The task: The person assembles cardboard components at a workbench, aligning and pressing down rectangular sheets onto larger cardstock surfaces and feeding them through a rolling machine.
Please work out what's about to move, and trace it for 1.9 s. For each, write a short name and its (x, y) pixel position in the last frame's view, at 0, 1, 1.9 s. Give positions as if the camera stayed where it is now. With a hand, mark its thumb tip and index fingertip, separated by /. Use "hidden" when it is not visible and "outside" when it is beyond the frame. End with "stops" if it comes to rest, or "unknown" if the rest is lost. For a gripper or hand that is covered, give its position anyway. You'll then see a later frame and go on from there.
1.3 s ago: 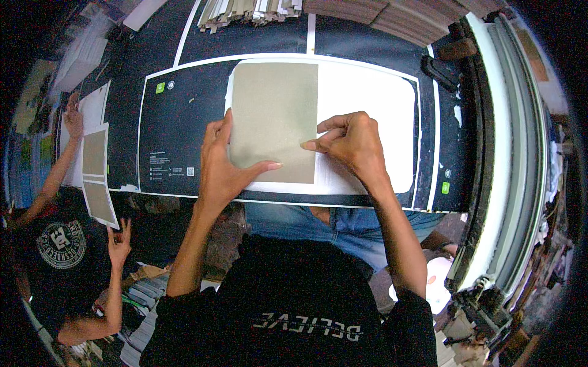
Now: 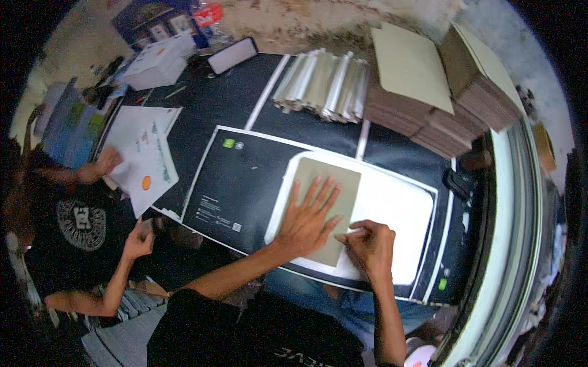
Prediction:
left hand: (336, 217)/(336, 185) (263, 98)/(259, 89) unknown
right hand: (341, 236)/(353, 228) (347, 239)/(358, 231) (349, 243)/(365, 233)

